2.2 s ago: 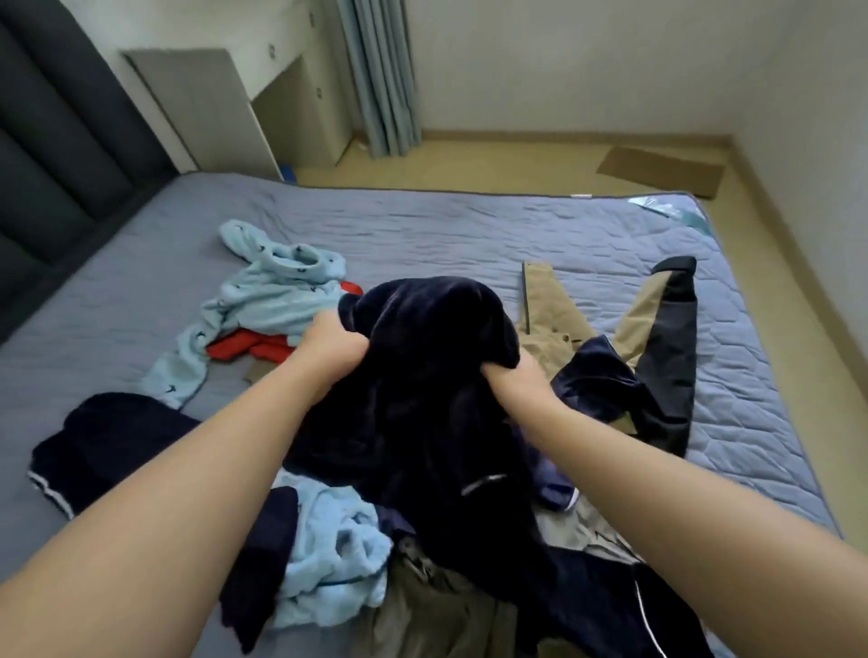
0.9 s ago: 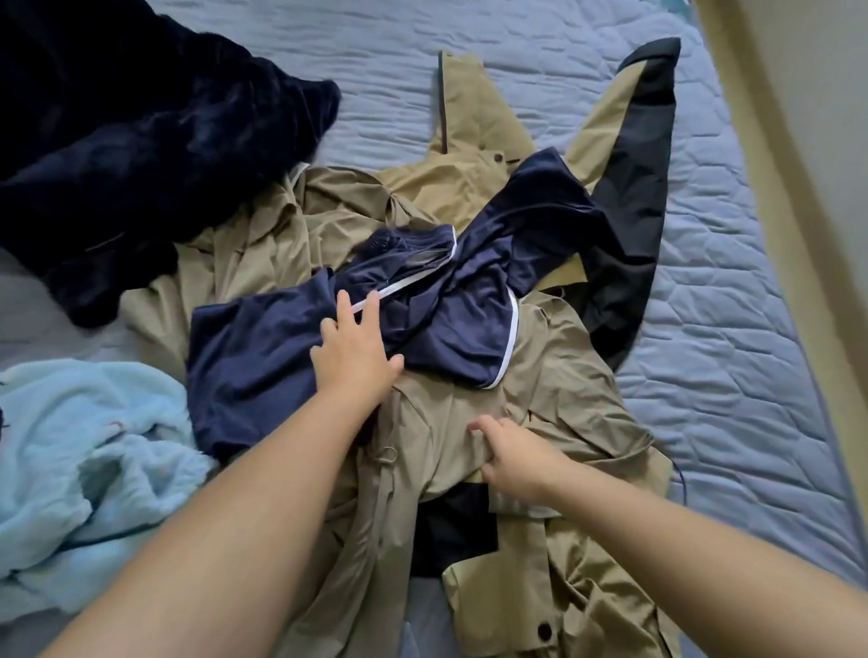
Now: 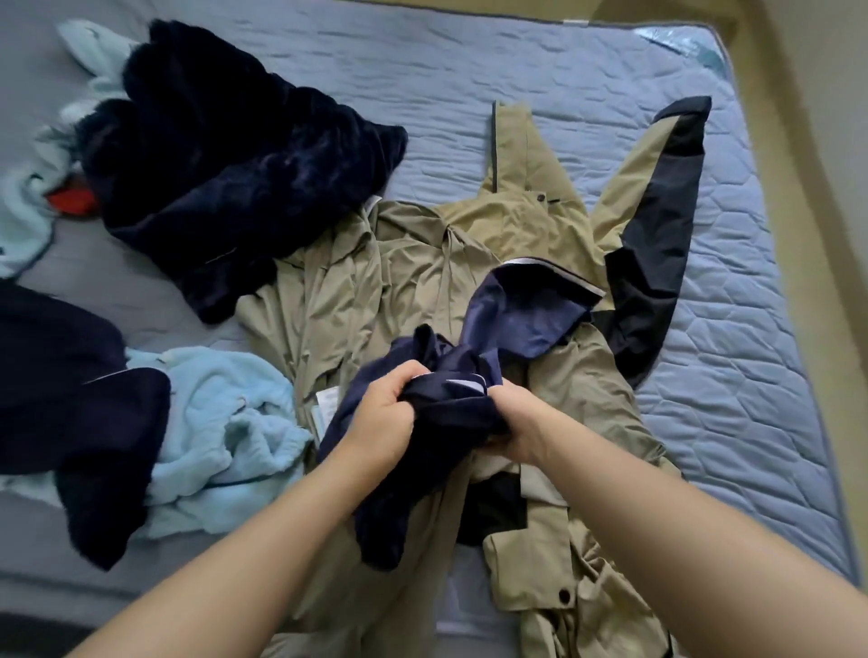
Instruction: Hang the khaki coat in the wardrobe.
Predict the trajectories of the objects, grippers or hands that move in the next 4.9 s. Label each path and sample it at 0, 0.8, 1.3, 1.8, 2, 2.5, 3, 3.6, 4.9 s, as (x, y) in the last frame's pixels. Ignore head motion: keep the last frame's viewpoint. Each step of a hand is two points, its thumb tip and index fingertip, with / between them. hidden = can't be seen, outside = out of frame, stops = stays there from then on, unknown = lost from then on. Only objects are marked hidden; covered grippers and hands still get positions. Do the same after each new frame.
navy track pants with white stripe: (441, 393) (81, 396) stops
khaki zip-up coat: (400, 319) (400, 319) (400, 319) (436, 418) (474, 410) (807, 393) hidden hidden hidden
left hand: (415, 411)/(442, 402) (80, 506)/(75, 436) (305, 503)/(317, 462) (381, 502)/(385, 481) (456, 486)/(444, 475) outside/(810, 360) unknown
right hand: (463, 396)/(453, 385) (231, 448)/(251, 406) (440, 479)/(396, 442) (527, 474)/(527, 475) (621, 445)/(615, 451) outside unknown

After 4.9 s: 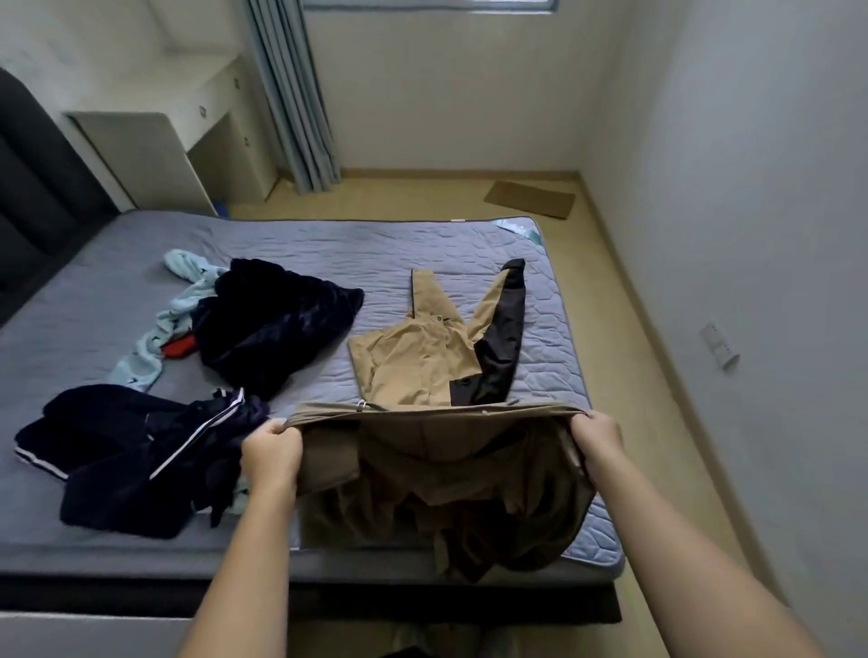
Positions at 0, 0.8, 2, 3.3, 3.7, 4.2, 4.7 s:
khaki zip-up coat: (441, 482) (432, 134) (451, 273) (485, 244) (488, 250) (464, 238) (468, 229)
left hand: (294, 435)/(300, 436) outside (257, 85)/(273, 97) (527, 27)/(516, 52) outside outside outside
right hand: (571, 424)/(561, 421) outside (627, 92)/(617, 103) outside (492, 22)/(521, 2) (577, 19)/outside outside

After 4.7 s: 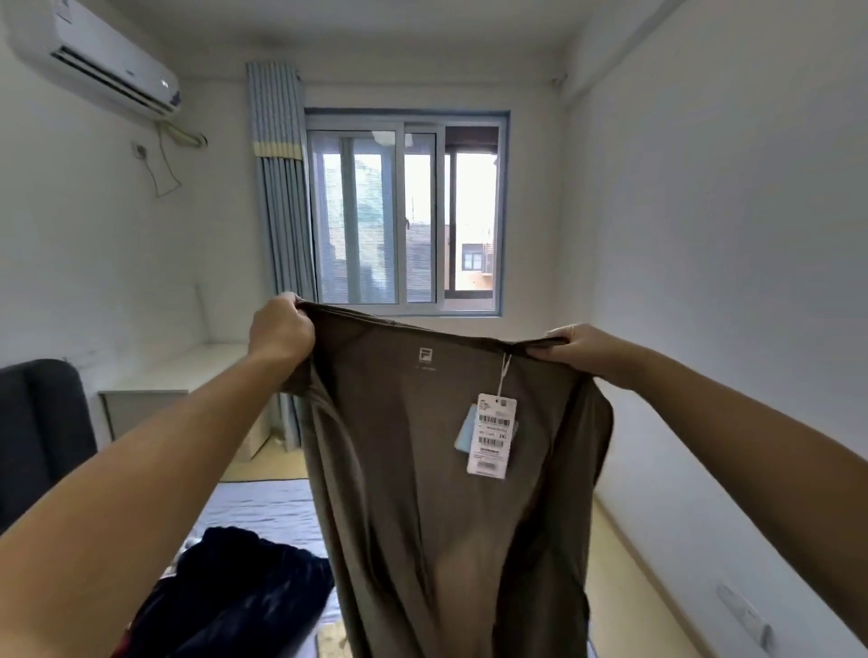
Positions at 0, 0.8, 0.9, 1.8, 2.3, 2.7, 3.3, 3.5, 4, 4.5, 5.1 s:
khaki zip-up coat: (448, 495) (453, 621) (450, 639) outside outside outside outside outside outside outside outside
left hand: (291, 313)/(302, 309) (298, 456)/(299, 480) (293, 477)/(296, 501) outside outside outside outside outside outside outside outside
right hand: (523, 349)/(522, 355) (597, 492)/(571, 476) (586, 491)/(578, 476) outside outside outside outside outside outside outside outside

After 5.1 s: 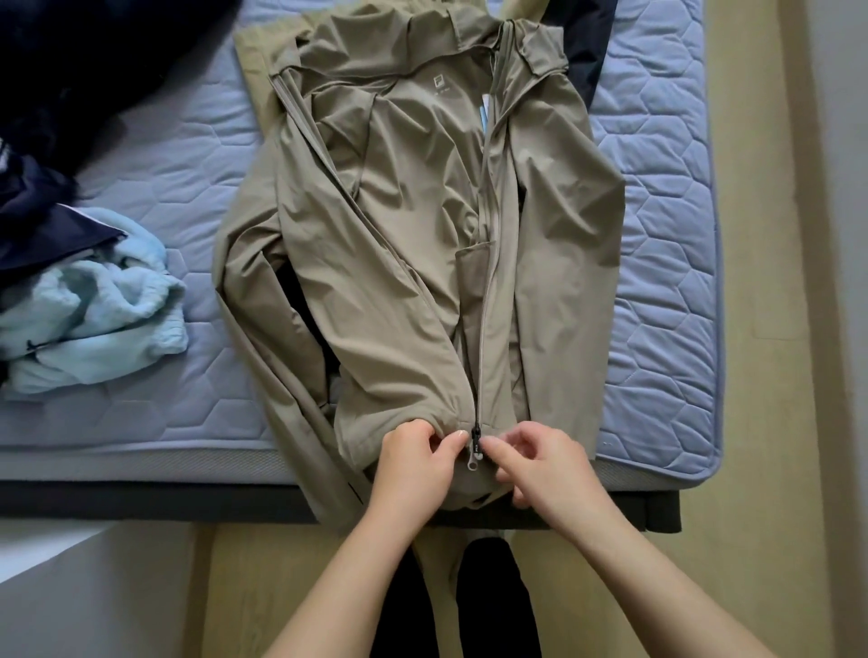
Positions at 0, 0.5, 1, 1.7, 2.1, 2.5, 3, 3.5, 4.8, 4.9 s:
khaki zip-up coat: (431, 258) (431, 256) (429, 262) (436, 270) (442, 278) (441, 294) (442, 303) (433, 321) hidden hidden
left hand: (463, 424)/(438, 457) (439, 419)/(415, 441) (441, 385)/(400, 391) (425, 348)/(414, 356) (458, 314)/(444, 317) (392, 359)/(383, 364) (438, 253)/(434, 273) (417, 251)/(429, 233) unknown
right hand: (480, 437)/(495, 459) (475, 422)/(474, 421) (475, 347)/(474, 356) (494, 282)/(494, 292) (490, 268)/(494, 269) (521, 255)/(512, 256) (481, 264)/(495, 266) (488, 229)/(479, 239) unknown

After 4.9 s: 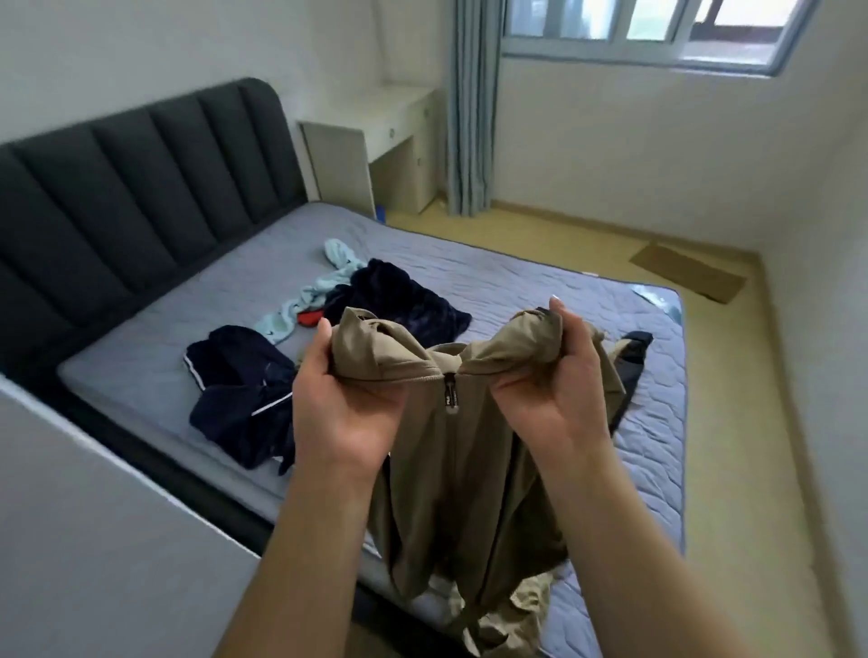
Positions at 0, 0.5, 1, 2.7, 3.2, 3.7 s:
khaki zip-up coat: (461, 454) outside hidden hidden hidden hidden
left hand: (332, 316)/(365, 320) outside unknown
right hand: (547, 299)/(551, 321) (397, 408)/(383, 434) unknown

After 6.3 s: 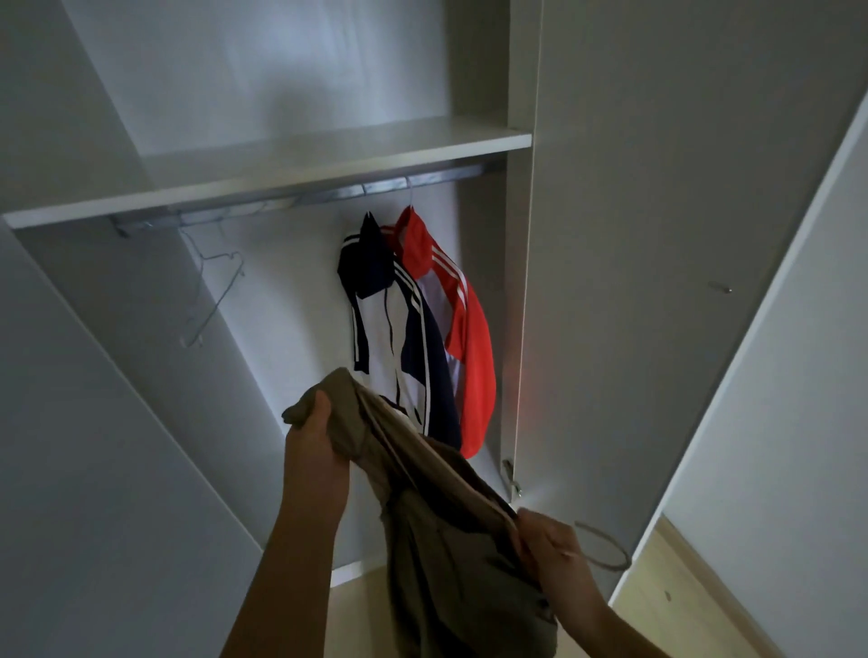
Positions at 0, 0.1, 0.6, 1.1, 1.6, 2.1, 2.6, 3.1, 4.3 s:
khaki zip-up coat: (454, 536) (445, 540) (471, 564) (459, 541) (470, 519) (449, 492) (372, 420) (331, 366) (347, 326)
pale pink hanger: (509, 516) (499, 521) (494, 484) (459, 412) (483, 394) (437, 338) (348, 288) (318, 248) (331, 260)
left hand: (324, 398)/(346, 398) (315, 410)/(341, 414) (391, 424)/(396, 422) (369, 403)/(374, 411) (336, 396)/(326, 389) (358, 343)/(349, 358) (273, 305)/(279, 313) (255, 262)/(264, 272) (306, 271)/(308, 258)
right hand: (516, 514)/(512, 558) (526, 521)/(536, 569) (479, 462)/(481, 489) (434, 411)/(439, 429) (471, 388)/(468, 405) (452, 357)/(441, 338) (492, 316)/(493, 326) (460, 297)/(464, 288) (353, 261)/(363, 277)

